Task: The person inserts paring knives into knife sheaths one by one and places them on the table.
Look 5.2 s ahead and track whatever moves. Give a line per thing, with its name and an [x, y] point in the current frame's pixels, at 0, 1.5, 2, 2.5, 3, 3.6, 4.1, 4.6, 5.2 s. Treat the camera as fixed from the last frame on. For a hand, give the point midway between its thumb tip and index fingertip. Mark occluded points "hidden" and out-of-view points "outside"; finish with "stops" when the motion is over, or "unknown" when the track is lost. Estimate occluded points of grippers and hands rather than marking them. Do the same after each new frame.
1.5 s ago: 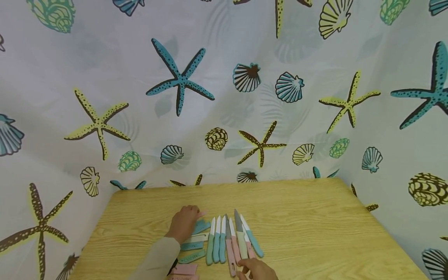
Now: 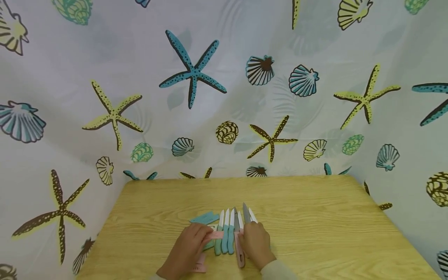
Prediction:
small pink knife sheath: [214, 235] [213, 236] [214, 235] [213, 234] [213, 238] [211, 240] [210, 241] [211, 244] [213, 245]
pink paring knife with white blade: [242, 230] [241, 227] [243, 234] [243, 250] [240, 253] [240, 255] stops
left hand: [215, 230] [215, 230] [214, 230] [213, 229] [214, 233] [211, 234] [212, 236] [212, 238] [213, 240]
right hand: [244, 231] [244, 232] [247, 234] [248, 250] [244, 251] [245, 256] stops

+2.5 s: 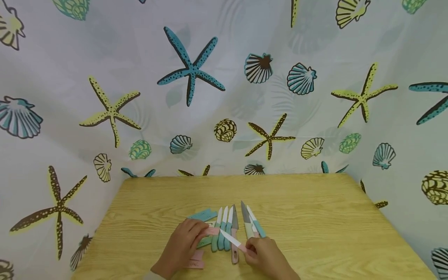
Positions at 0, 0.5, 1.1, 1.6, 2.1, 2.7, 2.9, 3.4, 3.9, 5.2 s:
small pink knife sheath: [211, 231] [211, 235] [209, 236] [208, 238] [209, 241] [211, 242] [213, 243] [213, 242] [220, 242] [225, 247]
left hand: [210, 226] [212, 230] [209, 231] [210, 233] [210, 235] [211, 237] [213, 236] [214, 235] [217, 235] [222, 238]
right hand: [246, 246] [242, 248] [242, 252] [243, 252] [244, 253] [242, 252] [242, 253] [242, 252] [241, 250] [237, 248]

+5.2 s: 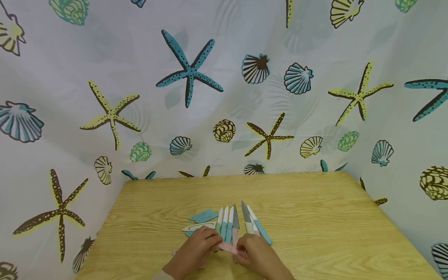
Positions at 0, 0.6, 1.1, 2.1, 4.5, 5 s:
small pink knife sheath: [225, 247] [259, 213] [272, 221] [274, 223] [274, 218] [274, 218]
pink paring knife with white blade: [235, 250] [265, 224] [276, 234] [277, 237] stops
left hand: [223, 238] [209, 220] [206, 212] [206, 215] [203, 211] [200, 207]
right hand: [237, 247] [266, 229] [277, 236] [278, 235] unknown

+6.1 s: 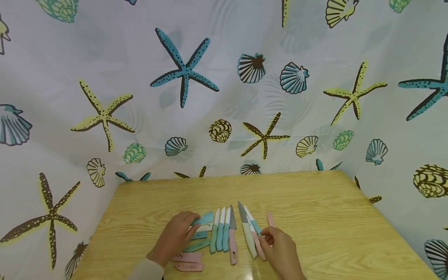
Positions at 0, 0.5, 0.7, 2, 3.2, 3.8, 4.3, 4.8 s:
blue knife sheath: [202, 219] [202, 231] [203, 234] [207, 241] [215, 236] [216, 237] [216, 239] [218, 244]
blue paring knife with white blade: [254, 223] [254, 223] [254, 222] [255, 221] [244, 246] [247, 251] [246, 253] [243, 256]
left hand: [203, 218] [203, 229] [203, 232] [206, 238] [213, 232] [215, 233] [213, 234] [215, 238]
right hand: [258, 232] [257, 222] [256, 222] [258, 224] [249, 249] [253, 255] stops

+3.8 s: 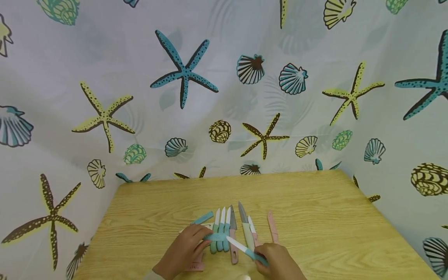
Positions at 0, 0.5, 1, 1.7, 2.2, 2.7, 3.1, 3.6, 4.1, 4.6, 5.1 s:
blue knife sheath: [216, 236] [216, 239] [219, 244] [224, 248] [227, 253] [226, 253] [226, 242] [271, 221] [280, 222] stops
blue paring knife with white blade: [247, 250] [246, 253] [244, 255] [237, 254] [237, 258] [237, 258] [239, 250] [279, 233] [285, 236] [281, 235] [282, 234]
left hand: [215, 233] [214, 234] [216, 238] [222, 242] [224, 244] [224, 245] [216, 232] [207, 232] stops
right hand: [253, 254] [253, 255] [251, 257] [246, 257] [246, 261] [246, 261] [251, 257] [281, 242] [286, 245] [282, 243] [282, 242]

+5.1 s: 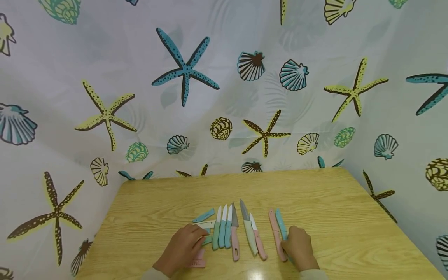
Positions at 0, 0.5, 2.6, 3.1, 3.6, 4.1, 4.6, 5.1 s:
green knife sheath: [206, 241] [206, 241] [204, 235] [203, 233] [202, 234] [201, 234] [197, 236] [195, 237]
left hand: [209, 232] [209, 233] [203, 232] [204, 230] [202, 232] [200, 233] stops

